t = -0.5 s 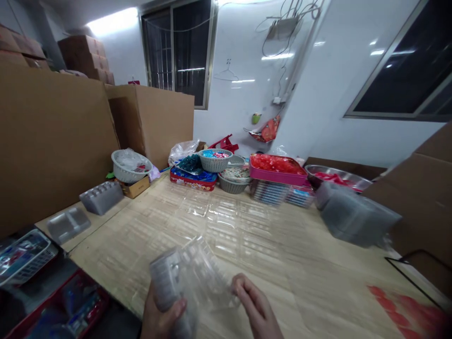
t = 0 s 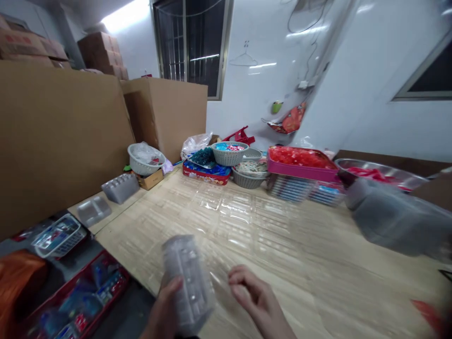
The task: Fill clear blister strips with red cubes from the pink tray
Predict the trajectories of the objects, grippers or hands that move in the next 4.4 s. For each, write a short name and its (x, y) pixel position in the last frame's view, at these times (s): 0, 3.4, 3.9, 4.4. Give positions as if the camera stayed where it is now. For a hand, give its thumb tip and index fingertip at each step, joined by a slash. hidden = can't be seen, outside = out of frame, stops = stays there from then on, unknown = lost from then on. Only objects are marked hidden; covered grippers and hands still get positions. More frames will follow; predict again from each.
stack of clear blister trays: hidden hidden (157, 279) (193, 279)
single clear blister tray: hidden (238, 325) (220, 303) (223, 292)
right hand: (233, 283)/(230, 286) (231, 309)/(228, 311) (228, 297)/(222, 284) (243, 293)/(240, 281)

